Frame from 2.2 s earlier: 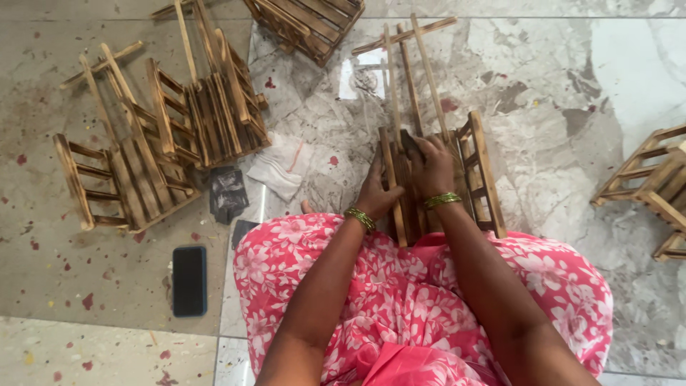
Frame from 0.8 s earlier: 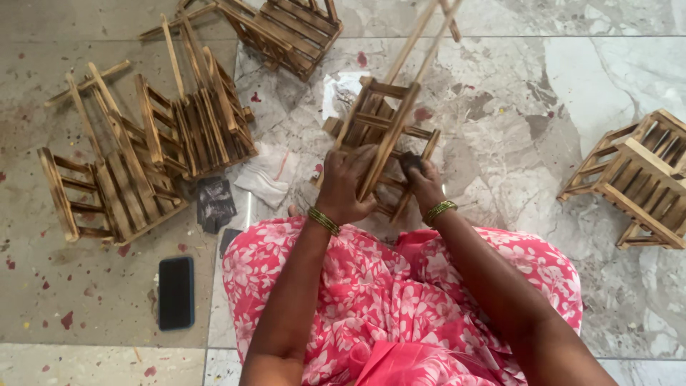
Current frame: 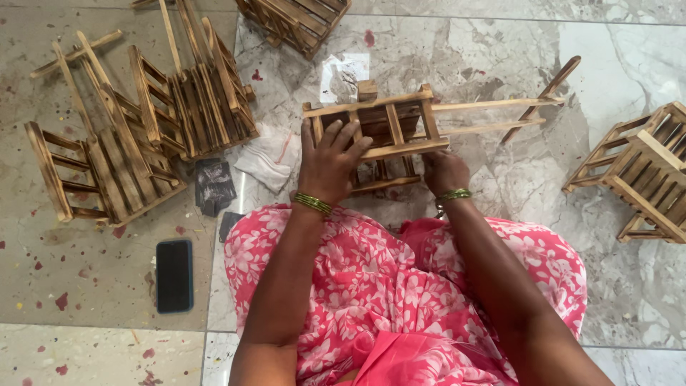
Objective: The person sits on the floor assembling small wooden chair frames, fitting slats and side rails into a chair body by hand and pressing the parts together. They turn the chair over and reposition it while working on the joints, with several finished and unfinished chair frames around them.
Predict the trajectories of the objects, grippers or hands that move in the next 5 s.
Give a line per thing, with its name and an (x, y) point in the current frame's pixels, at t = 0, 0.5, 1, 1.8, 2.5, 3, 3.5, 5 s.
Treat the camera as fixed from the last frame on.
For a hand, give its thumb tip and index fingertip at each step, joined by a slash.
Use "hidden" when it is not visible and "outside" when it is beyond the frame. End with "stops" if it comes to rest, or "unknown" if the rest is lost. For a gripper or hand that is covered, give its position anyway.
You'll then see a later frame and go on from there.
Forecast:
slatted wooden frame with long poles: (375, 134) (377, 155) (375, 142) (374, 133) (376, 130) (376, 145) (376, 142) (375, 139)
left hand: (342, 168)/(364, 142) (386, 194)/(401, 138) (386, 176)/(398, 113) (383, 160)/(397, 99) (386, 155)/(399, 94) (387, 172)/(400, 112) (382, 157)/(398, 102) (386, 150)/(395, 96)
right hand: (426, 156)/(421, 154) (407, 178)/(403, 172) (413, 156)/(404, 143) (418, 150)/(410, 148) (417, 156)/(408, 156) (410, 171)/(400, 172) (408, 165)/(399, 167) (411, 169)/(405, 167)

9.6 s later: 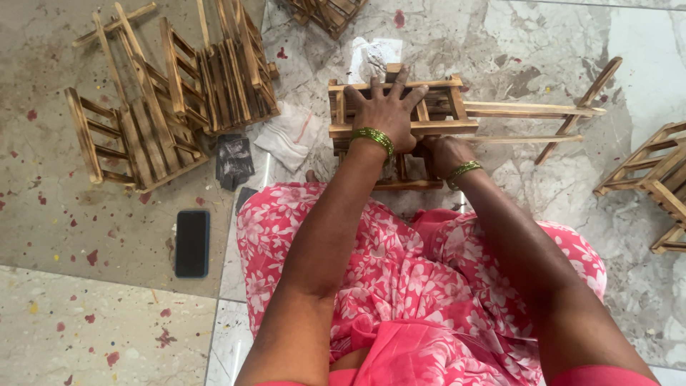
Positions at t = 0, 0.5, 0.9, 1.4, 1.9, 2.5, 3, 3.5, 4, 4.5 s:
right hand: (424, 153)/(423, 146) (419, 156)/(420, 151) (423, 156)/(421, 150) (426, 154)/(422, 145) (424, 155)/(422, 147) (435, 163)/(429, 159) (440, 166)/(436, 167) (444, 167)/(437, 167) (432, 159)/(427, 151) (417, 167)/(416, 163)

